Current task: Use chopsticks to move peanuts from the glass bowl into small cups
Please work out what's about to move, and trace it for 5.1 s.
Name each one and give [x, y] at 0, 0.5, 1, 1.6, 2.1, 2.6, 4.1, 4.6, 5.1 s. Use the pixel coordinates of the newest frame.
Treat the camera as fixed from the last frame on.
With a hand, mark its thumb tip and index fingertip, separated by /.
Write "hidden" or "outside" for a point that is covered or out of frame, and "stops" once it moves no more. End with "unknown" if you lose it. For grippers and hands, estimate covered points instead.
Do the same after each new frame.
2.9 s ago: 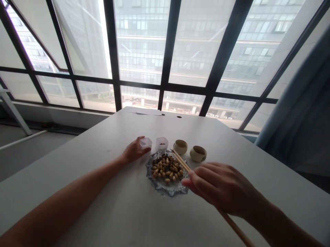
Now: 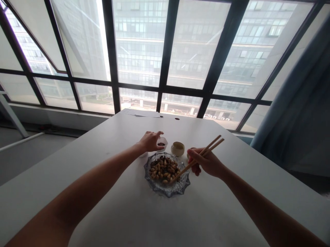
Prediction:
pair of wooden chopsticks: [199, 158] [203, 157] [200, 184] [195, 180] [201, 179] [202, 180] [200, 164] [198, 170] [201, 172]
left hand: [163, 148]/[163, 134] [154, 146]/[150, 137] [147, 150]/[142, 140] [146, 151]/[140, 141] [147, 151]/[144, 141] [148, 150]/[144, 141] [146, 156]/[143, 142] stops
right hand: [187, 150]/[189, 163] [195, 149]/[191, 158] [186, 175]/[192, 188] [186, 174]/[186, 183] [193, 169]/[188, 176] [196, 171]/[190, 177] [193, 154]/[188, 164] [198, 158]/[191, 168] [198, 161]/[190, 169]

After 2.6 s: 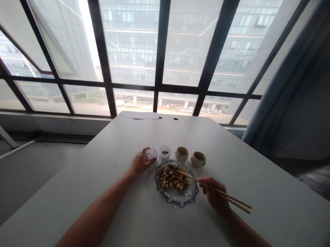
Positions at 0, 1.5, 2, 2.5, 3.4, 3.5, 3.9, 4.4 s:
pair of wooden chopsticks: [211, 188] [210, 174] [206, 177] [210, 180] [209, 181] [210, 182] [206, 186] [207, 176]
left hand: [155, 159]/[150, 149] [153, 164]/[149, 151] stops
right hand: [205, 180]/[199, 185] [203, 165]/[197, 173] [207, 167]/[199, 175] [207, 171]/[199, 176] [202, 173]/[196, 179] [203, 173]/[197, 179] [195, 179]/[196, 187] [206, 167]/[200, 173]

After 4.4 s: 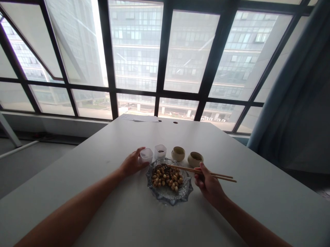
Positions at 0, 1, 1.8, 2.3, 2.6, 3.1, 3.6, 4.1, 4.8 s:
pair of wooden chopsticks: [201, 173] [206, 182] [206, 167] [233, 162] [234, 161] [239, 161] [236, 162] [233, 163] [202, 164]
left hand: [148, 163]/[145, 148] [144, 161]/[144, 150] [153, 156]/[148, 143] [187, 160]/[182, 147] [183, 164]/[184, 150] [195, 166]/[191, 149] [198, 171]/[197, 156] [193, 163]/[194, 150] [146, 155]/[142, 145]
right hand: [200, 163]/[195, 171] [201, 170]/[194, 177] [209, 159]/[203, 167] [233, 151]/[225, 158] [234, 151]/[226, 158] [238, 151]/[229, 158] [235, 152]/[229, 160] [234, 152]/[224, 161] [188, 159]/[192, 174]

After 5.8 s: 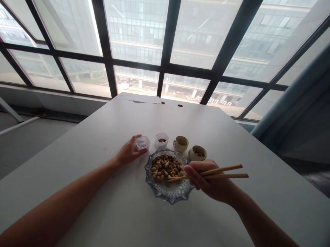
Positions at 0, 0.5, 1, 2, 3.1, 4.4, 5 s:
pair of wooden chopsticks: [207, 176] [211, 182] [210, 159] [219, 186] [215, 185] [223, 179] [199, 150]
left hand: [147, 150]/[141, 137] [147, 151]/[142, 137] [147, 151]/[142, 137] [148, 151]/[143, 137] [145, 153]/[143, 139] [162, 145]/[167, 129] [163, 147]/[167, 130]
right hand: [184, 169]/[194, 186] [185, 176]/[204, 191] [201, 149]/[200, 161] [217, 175]/[205, 179] [216, 171]/[203, 178] [226, 168]/[210, 173] [192, 140]/[187, 147]

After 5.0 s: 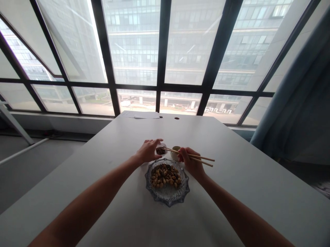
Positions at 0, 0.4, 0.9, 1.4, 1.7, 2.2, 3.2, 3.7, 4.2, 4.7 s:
pair of wooden chopsticks: [189, 156] [202, 167] [201, 162] [197, 165] [203, 163] [202, 170] [201, 171] [200, 175] [201, 158] [207, 166]
left hand: [161, 157]/[164, 141] [164, 156]/[163, 142] [144, 151]/[141, 145] [144, 157]/[140, 147] [146, 161]/[141, 148] stops
right hand: [181, 148]/[180, 155] [189, 159]/[193, 175] [189, 154]/[189, 164] [182, 162]/[187, 172] [191, 156]/[191, 167] [184, 168]/[192, 178] [183, 169]/[192, 181] [181, 172]/[192, 186] [197, 146]/[197, 156] [193, 154]/[192, 163]

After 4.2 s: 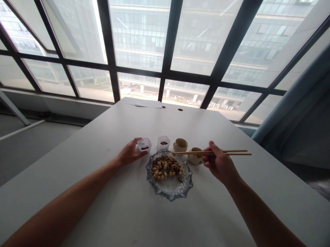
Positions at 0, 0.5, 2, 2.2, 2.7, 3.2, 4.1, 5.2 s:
pair of wooden chopsticks: [211, 153] [219, 163] [245, 149] [244, 149] [221, 151] [212, 166] [213, 171] [202, 172]
left hand: [147, 152]/[143, 140] [146, 152]/[143, 140] [179, 148]/[177, 136] [184, 152]/[181, 142] [184, 154]/[183, 140] [168, 139]/[166, 132] [146, 139]/[145, 136] [150, 151]/[144, 137]
right hand: [208, 140]/[205, 151] [203, 149]/[199, 157] [239, 133]/[226, 145] [240, 134]/[226, 145] [215, 142]/[209, 150] [196, 162]/[202, 175] [191, 167]/[200, 183] [204, 161]/[197, 170]

